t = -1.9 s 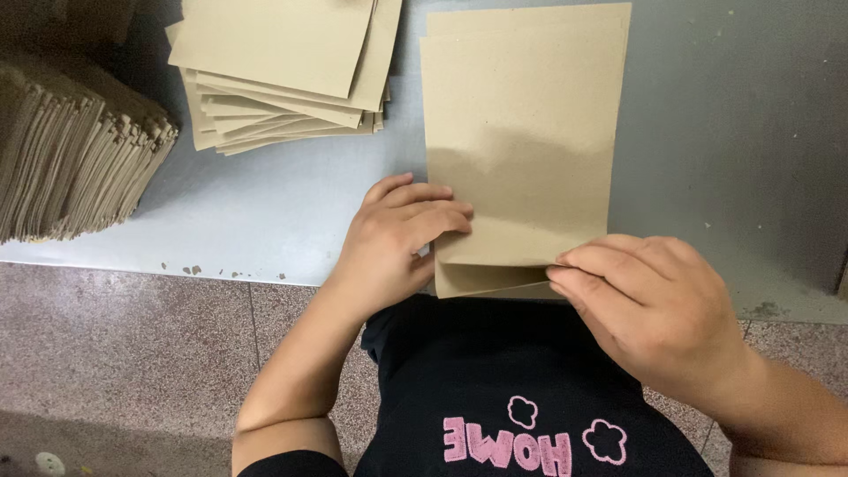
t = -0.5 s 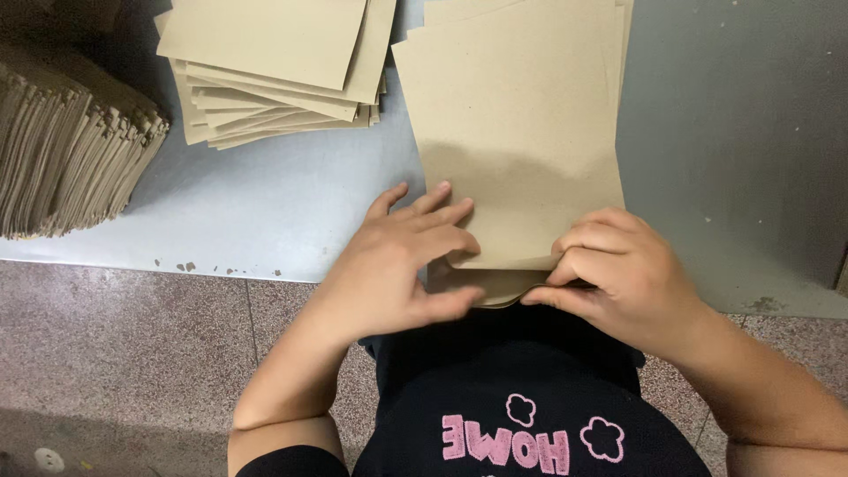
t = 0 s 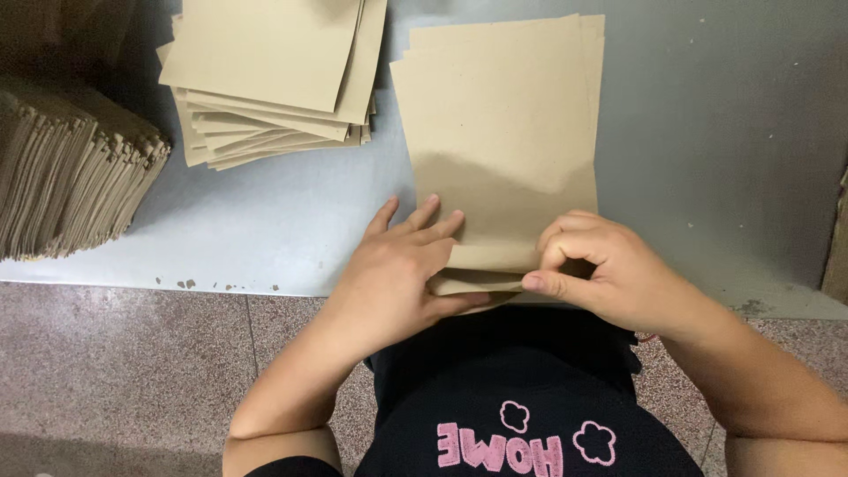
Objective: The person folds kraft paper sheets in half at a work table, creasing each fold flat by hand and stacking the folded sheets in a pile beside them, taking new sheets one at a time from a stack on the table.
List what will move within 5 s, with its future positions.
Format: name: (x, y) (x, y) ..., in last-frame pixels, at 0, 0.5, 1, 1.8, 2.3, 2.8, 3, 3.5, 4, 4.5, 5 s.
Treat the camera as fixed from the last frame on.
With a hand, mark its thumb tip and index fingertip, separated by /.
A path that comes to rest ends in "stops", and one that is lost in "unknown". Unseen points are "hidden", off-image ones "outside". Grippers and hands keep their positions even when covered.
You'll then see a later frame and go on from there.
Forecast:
kraft paper sheet: (501, 159) (496, 161) (503, 184) (507, 121) (504, 119) (511, 116) (439, 97) (267, 47) stops
kraft paper sheet: hidden hidden hidden (508, 227) (508, 227) (508, 227) (508, 227) (508, 227) (510, 150) stops
left hand: (476, 304)/(447, 260) (460, 269)/(456, 239) (472, 289)/(464, 273) (450, 183)/(443, 153) (445, 198)/(431, 187) (474, 205)/(485, 181) (357, 150)/(364, 131) (380, 226)/(397, 191) (470, 307)/(460, 289) (460, 283)/(458, 270) (452, 315)/(468, 266)
right hand: (529, 286)/(557, 287) (597, 299)/(653, 182) (549, 291)/(574, 217) (577, 181)/(599, 132) (541, 233)/(537, 199) (523, 330)/(516, 293) (526, 319)/(522, 288) (531, 315)/(522, 280) (533, 310)/(524, 265) (527, 309)/(515, 260) (517, 316)/(502, 266)

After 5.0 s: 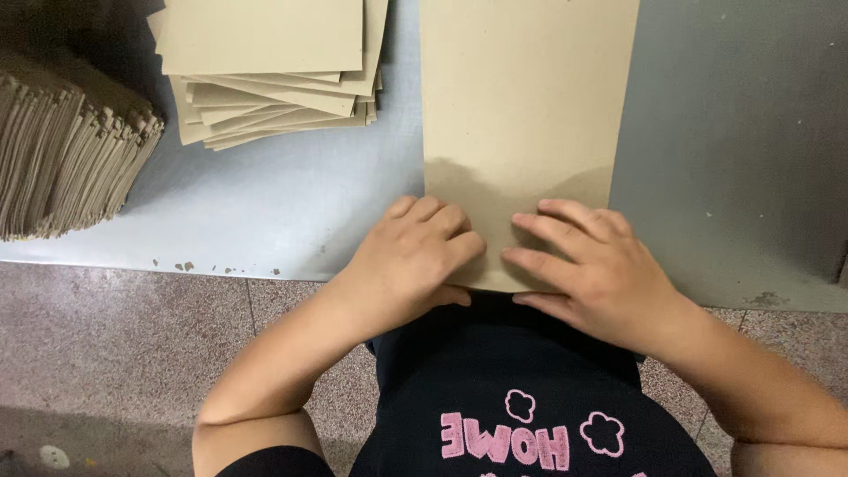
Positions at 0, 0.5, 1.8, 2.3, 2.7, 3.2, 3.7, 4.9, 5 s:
kraft paper sheet: (522, 133) (524, 132) (514, 163) (522, 113) (518, 119) (514, 121) (517, 126) (279, 21) (279, 21)
kraft paper sheet: hidden hidden hidden (500, 231) (500, 231) (500, 231) (500, 231) (518, 140) (518, 138)
left hand: (456, 302)/(473, 252) (455, 305)/(473, 253) (451, 212)/(469, 184) (450, 126)/(420, 56) (478, 173)/(446, 106) (475, 183)/(442, 80) (469, 204)/(481, 162) (476, 295)/(472, 267) (471, 297)/(471, 266)
right hand: (522, 304)/(507, 252) (531, 290)/(515, 250) (606, 293)/(614, 199) (600, 130)/(649, 79) (523, 190)/(514, 182) (498, 250)/(495, 199) (533, 300)/(532, 272) (540, 297)/(532, 272) (543, 301)/(533, 270)

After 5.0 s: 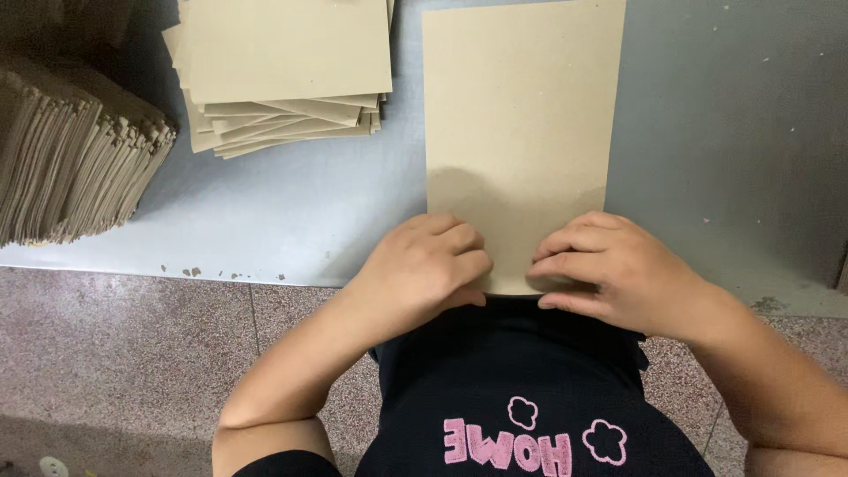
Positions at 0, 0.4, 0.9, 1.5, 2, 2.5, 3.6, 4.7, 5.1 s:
kraft paper sheet: (519, 146) (519, 144) (523, 178) (523, 138) (520, 138) (520, 125) (305, 23) stops
kraft paper sheet: hidden hidden hidden (514, 240) (514, 240) (514, 240) (519, 157) (508, 149) (511, 158)
left hand: (474, 302)/(474, 271) (477, 285)/(467, 273) (432, 250)/(464, 234) (465, 160)/(456, 147) (440, 213)/(408, 148) (479, 215)/(502, 168) (448, 228)/(456, 209) (442, 182)/(392, 94) (426, 159)/(419, 100)
right hand: (546, 306)/(535, 275) (548, 291)/(542, 275) (601, 316)/(594, 278) (572, 183)/(631, 104) (590, 235)/(589, 214) (531, 303)/(525, 270) (564, 256)/(568, 240) (584, 160)/(579, 133) (594, 182)/(595, 181)

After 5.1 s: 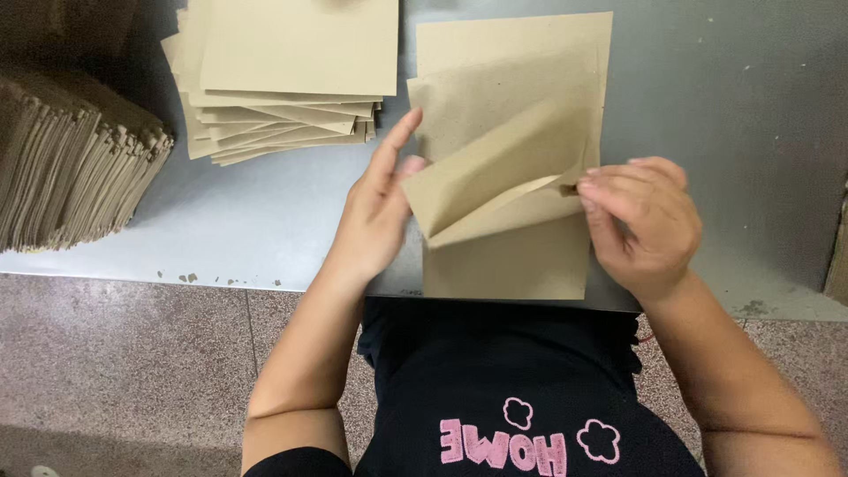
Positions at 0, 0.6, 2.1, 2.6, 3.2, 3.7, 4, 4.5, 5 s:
kraft paper sheet: (504, 166) (511, 157) (507, 140) (508, 133) (295, 52) (299, 38) stops
kraft paper sheet: hidden hidden (512, 254) (512, 254) (511, 145) (512, 146) (512, 145) (507, 145) (511, 156)
left hand: (421, 167)/(413, 108) (453, 188)/(381, 92) (465, 208)/(422, 121) (457, 220)/(481, 178) (273, 102)/(278, 86) (475, 312)/(479, 280) (470, 303)/(473, 268) (459, 289)/(484, 227) (450, 281)/(470, 248)
right hand: (586, 189)/(586, 188) (582, 220)/(582, 203) (567, 224)/(522, 207) (555, 328)/(532, 292) (528, 281)/(513, 250) (534, 308)/(521, 254) (540, 313)/(522, 254) (551, 301)/(517, 256) (550, 285)/(528, 266)

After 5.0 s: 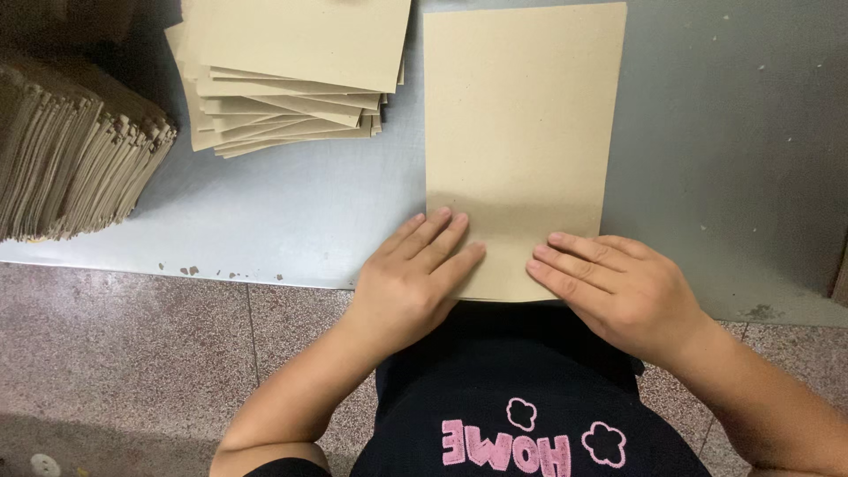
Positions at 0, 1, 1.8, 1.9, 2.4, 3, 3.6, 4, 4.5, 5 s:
kraft paper sheet: (519, 152) (516, 119) (512, 114) (511, 107) (502, 106) (347, 29) (301, 27) stops
kraft paper sheet: hidden (509, 239) (509, 239) (509, 239) (509, 239) (509, 239) (522, 142) (524, 146) (524, 143) (522, 155)
left hand: (454, 278)/(475, 245) (459, 183)/(433, 113) (452, 197)/(428, 150) (446, 197)/(422, 148) (447, 193)/(429, 144) (343, 98)/(305, 106) (467, 310)/(483, 265) (474, 310)/(485, 265) (457, 298)/(478, 273) (456, 243)/(486, 218)
right hand: (555, 284)/(533, 265) (590, 151)/(656, 81) (544, 226)/(534, 200) (575, 210)/(580, 184) (541, 234)/(545, 169) (543, 300)/(537, 282) (530, 299)/(526, 273) (540, 304)/(531, 276) (551, 295)/(528, 270) (564, 313)/(546, 246)

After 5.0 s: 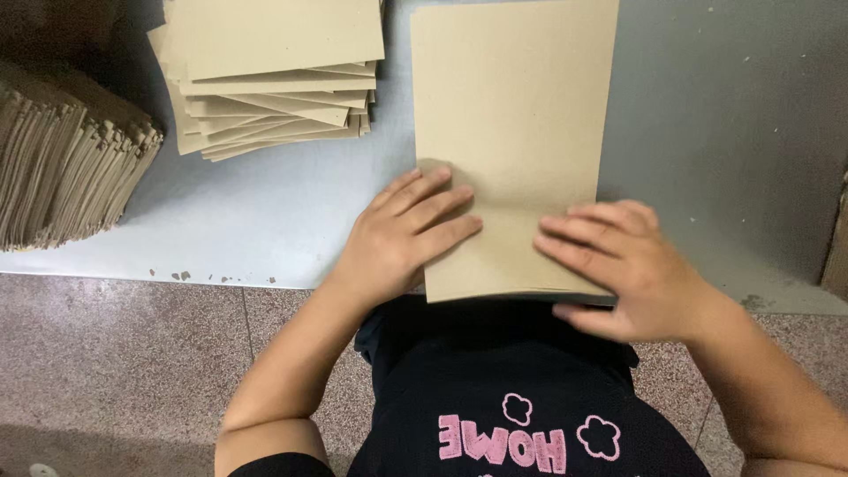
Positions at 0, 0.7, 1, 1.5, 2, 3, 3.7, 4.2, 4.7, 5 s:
kraft paper sheet: (510, 152) (515, 142) (512, 137) (513, 137) (521, 106) (285, 31) stops
kraft paper sheet: hidden (503, 249) (503, 249) (503, 249) (503, 249) (512, 148) (509, 147) (509, 149) (515, 161) (509, 144)
left hand: (449, 242)/(477, 216) (454, 182)/(418, 114) (455, 175)/(446, 151) (443, 209)/(406, 135) (466, 198)/(495, 140) (467, 291)/(465, 271) (456, 313)/(470, 262) (440, 260)/(470, 228) (456, 207)/(436, 155) (453, 161)/(441, 142)
right hand: (557, 309)/(538, 242) (585, 179)/(649, 110) (576, 171)/(609, 114) (576, 234)/(572, 217) (534, 299)/(530, 264) (548, 307)/(530, 260) (546, 304)/(527, 261) (557, 302)/(519, 258) (583, 205)/(622, 136) (571, 172)/(622, 102)

